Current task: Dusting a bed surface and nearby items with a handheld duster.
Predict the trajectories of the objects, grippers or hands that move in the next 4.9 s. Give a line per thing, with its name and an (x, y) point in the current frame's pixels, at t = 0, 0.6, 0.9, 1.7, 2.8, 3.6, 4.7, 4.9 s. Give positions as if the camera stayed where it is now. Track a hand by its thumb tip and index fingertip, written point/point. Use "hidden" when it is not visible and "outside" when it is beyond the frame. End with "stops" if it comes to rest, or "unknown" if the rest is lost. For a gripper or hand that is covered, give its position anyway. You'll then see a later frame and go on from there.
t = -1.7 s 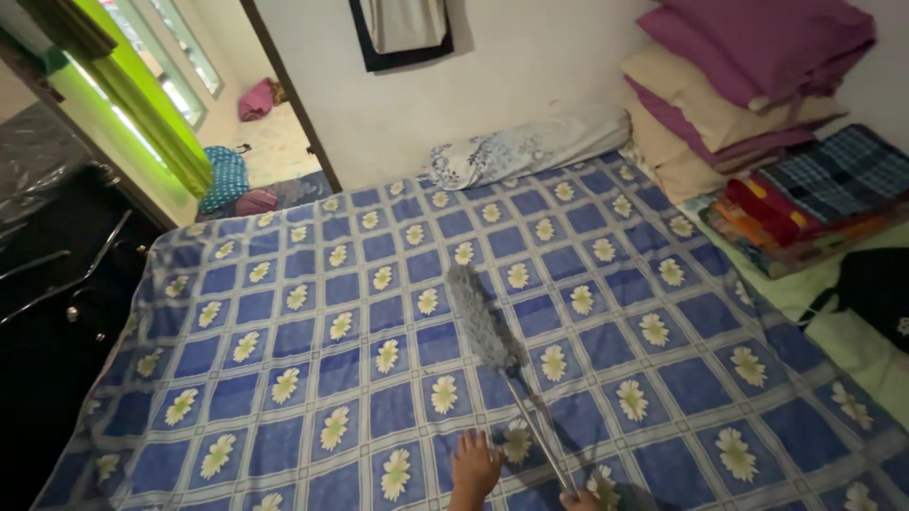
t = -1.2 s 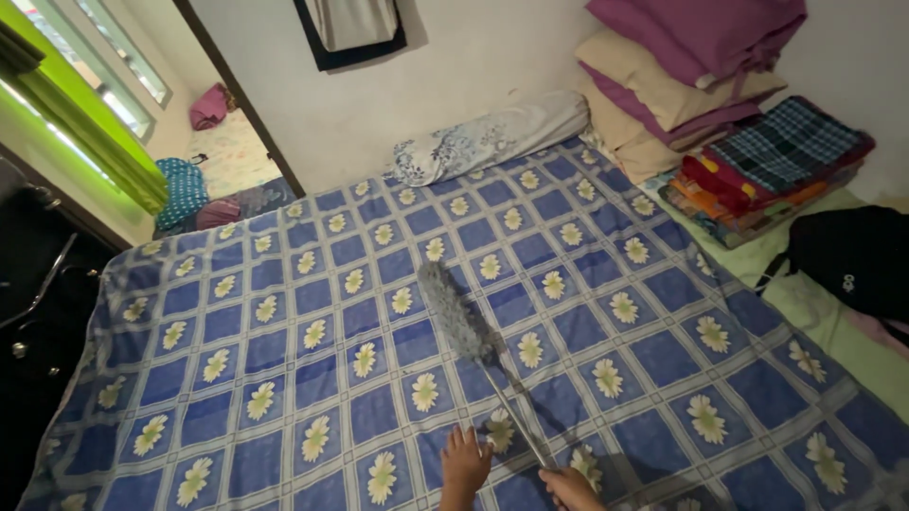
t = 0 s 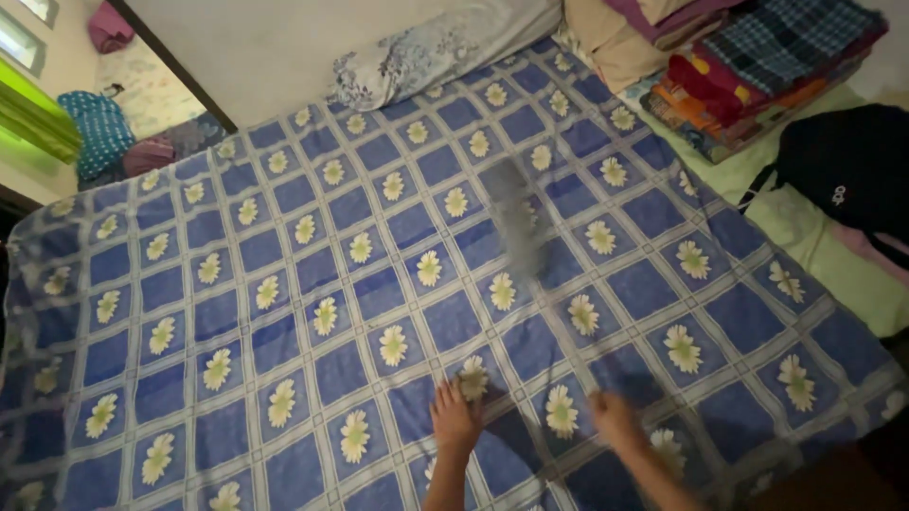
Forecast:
gray fluffy duster with metal handle: (527, 253) (537, 215) (441, 309) (480, 239) (641, 249) (617, 240) (608, 180) (542, 220)
left hand: (482, 400)/(454, 376) (452, 388)/(424, 369) (442, 393)/(413, 377) (433, 392)/(403, 379) (496, 368)/(474, 341) (494, 365)/(479, 333) (547, 351)/(519, 329) (530, 349)/(500, 333)
right hand: (589, 393)/(595, 408) (599, 355)/(605, 364) (561, 414)/(567, 422) (551, 348)/(562, 364) (650, 428)/(650, 444) (637, 425)/(642, 431) (658, 308)/(661, 329) (622, 327)/(626, 342)

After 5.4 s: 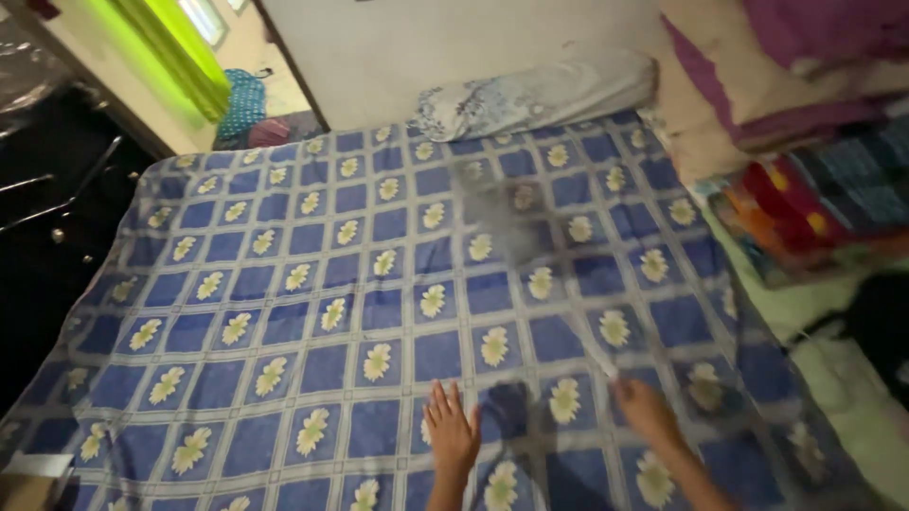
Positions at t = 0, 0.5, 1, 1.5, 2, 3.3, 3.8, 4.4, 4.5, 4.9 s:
gray fluffy duster with metal handle: (520, 241) (405, 265) (476, 198) (316, 335) (593, 188) (377, 264) (447, 197) (267, 399) (308, 328) (515, 209)
left hand: (475, 403)/(449, 380) (465, 411)/(425, 390) (465, 414)/(423, 395) (473, 427)/(427, 402) (474, 418)/(423, 398) (468, 416)/(420, 394) (471, 422)/(425, 403) (453, 426)/(424, 399) (465, 424)/(424, 401) (473, 422)/(426, 401)
right hand: (614, 381)/(621, 397) (513, 359)/(520, 369) (556, 297)/(567, 310) (462, 403)/(475, 408) (597, 324)/(598, 354) (478, 364)/(483, 369) (508, 313)/(515, 330) (449, 430)/(465, 419) (470, 399)/(483, 397) (528, 335)/(535, 359)

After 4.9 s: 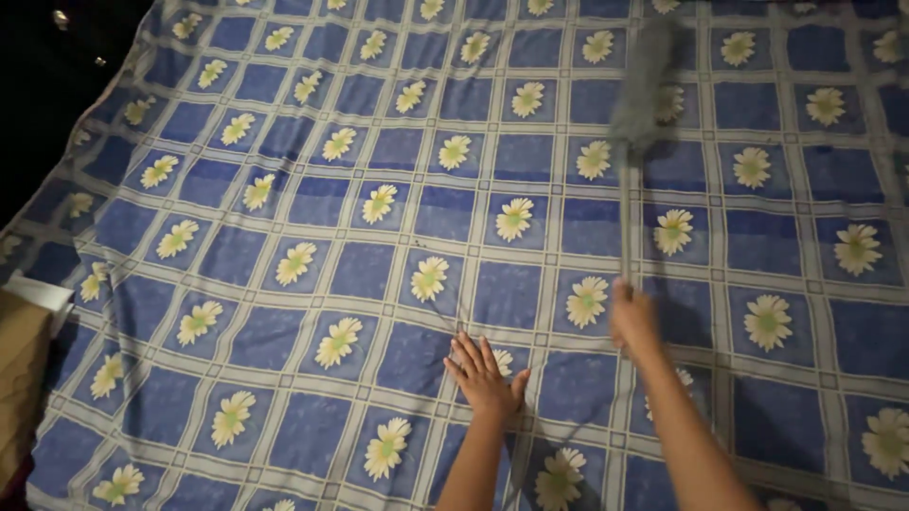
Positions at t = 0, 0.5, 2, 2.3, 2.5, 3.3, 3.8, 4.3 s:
gray fluffy duster with metal handle: (638, 116) (388, 223) hidden (510, 172) (508, 163) (469, 215) (598, 103) (255, 403)
left hand: (528, 369)/(478, 335) (529, 362)/(477, 329) (524, 353)/(505, 322) (536, 377)/(513, 343) (536, 373)/(512, 333) (507, 379)/(472, 361) (470, 376)/(430, 361) (357, 397)/(311, 401)
right hand: (613, 284)/(612, 312) (538, 371)/(554, 365) unknown

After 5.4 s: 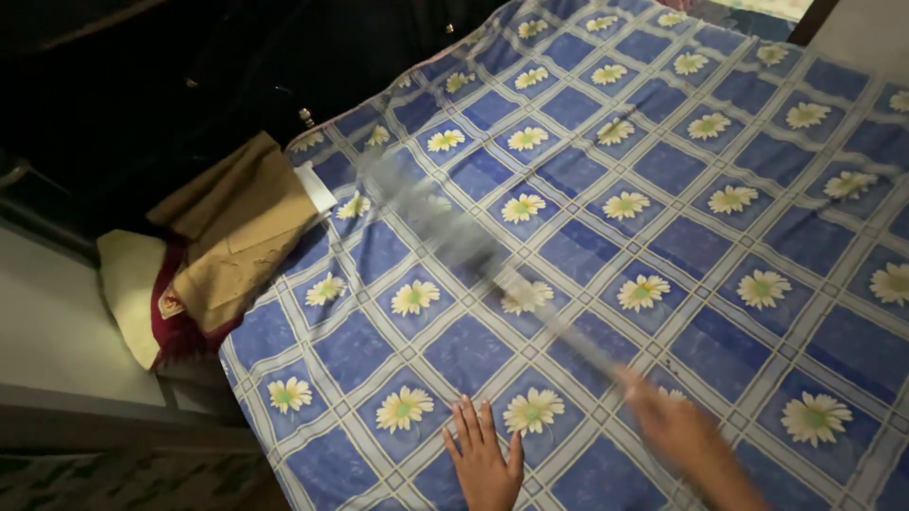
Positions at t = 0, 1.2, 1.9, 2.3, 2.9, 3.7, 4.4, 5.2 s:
gray fluffy duster with metal handle: (466, 241) (658, 207) (552, 221) (485, 209) (419, 145) stops
tan prayer mat with red fringe: (239, 238) (239, 238) (239, 238) (239, 238) (195, 175) (301, 159) stops
folded white cloth: (315, 187) (315, 187) (315, 187) (315, 187) (315, 187) (315, 187) (338, 181) (367, 197)
left hand: (515, 432)/(480, 400) (523, 451)/(486, 416) (537, 442)/(498, 398) (517, 456)/(511, 439) (238, 232)/(230, 215) (217, 186)/(200, 179) (241, 180)/(225, 182) (213, 220)/(216, 210)
right hand: (633, 394)/(622, 369) (711, 380)/(715, 366) (617, 405)/(626, 388) (539, 353)/(549, 363) (304, 246)/(315, 242) (371, 193)/(378, 178) (356, 196)/(391, 169) (375, 205)/(399, 200)

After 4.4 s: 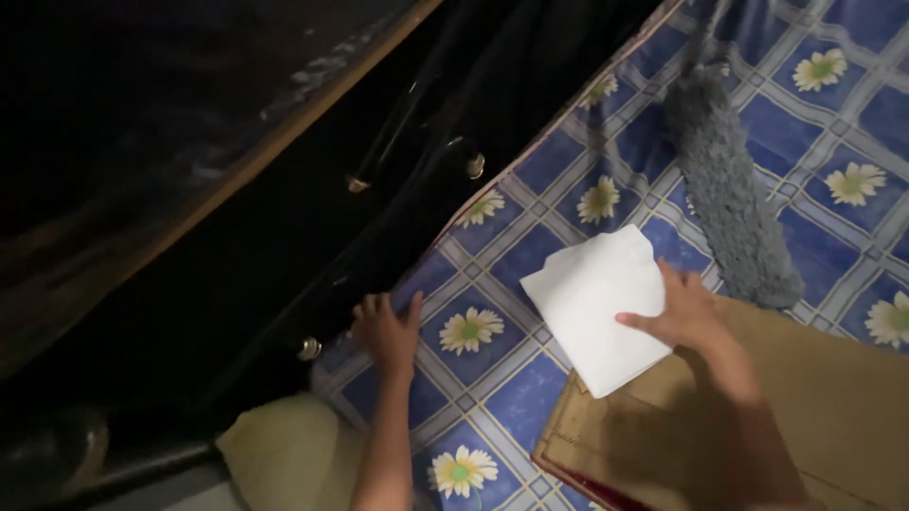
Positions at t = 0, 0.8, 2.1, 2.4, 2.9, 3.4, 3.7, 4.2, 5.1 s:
tan prayer mat with red fringe: (760, 419) (760, 419) (738, 418) (778, 450) (737, 446) (706, 423) (675, 406) (698, 420) outside
folded white cloth: (599, 305) (618, 307) (560, 260) (612, 260) (617, 264) (554, 265) (682, 317) (805, 421) hidden
left hand: (419, 295)/(389, 296) (365, 339)/(360, 315) (529, 354)/(493, 334) (529, 355)/(506, 339) (523, 350)/(507, 333) (485, 377)/(478, 349) (475, 375)/(472, 347) (498, 377)/(501, 345) outside/(809, 451)
right hand: (619, 320)/(662, 260) (640, 323)/(656, 298) (603, 293)/(620, 261) (667, 267)/(674, 258) (732, 400)/(771, 364) (581, 281)/(634, 272) (695, 338)/(704, 328) (679, 348)/(700, 329) outside

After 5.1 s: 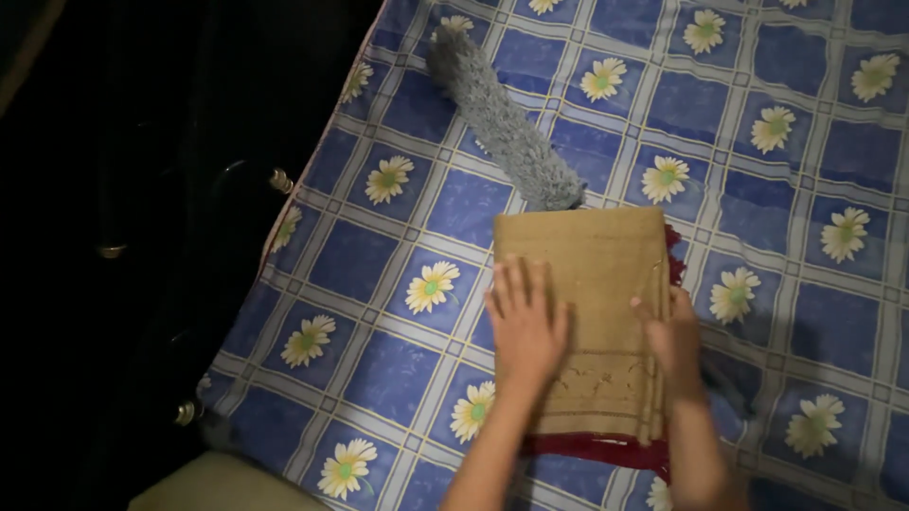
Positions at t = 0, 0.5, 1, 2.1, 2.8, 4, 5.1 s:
gray fluffy duster with metal handle: (534, 165) (534, 165) hidden (544, 144) (374, 402) (440, 290) (690, 215)
tan prayer mat with red fringe: (585, 326) (580, 319) (457, 177) (400, 184) stops
left hand: (563, 299)/(536, 258) (535, 314)/(530, 301) (403, 183)/(362, 162) (516, 334)/(491, 316) (380, 473)/(371, 461) (374, 471)/(369, 465) (446, 398)/(426, 392)
right hand: (636, 300)/(651, 290) (637, 325)/(638, 333) (509, 223)/(516, 196) (677, 314)/(678, 312) (618, 466)/(615, 446) (649, 419)/(645, 413) (800, 388)/(797, 385)

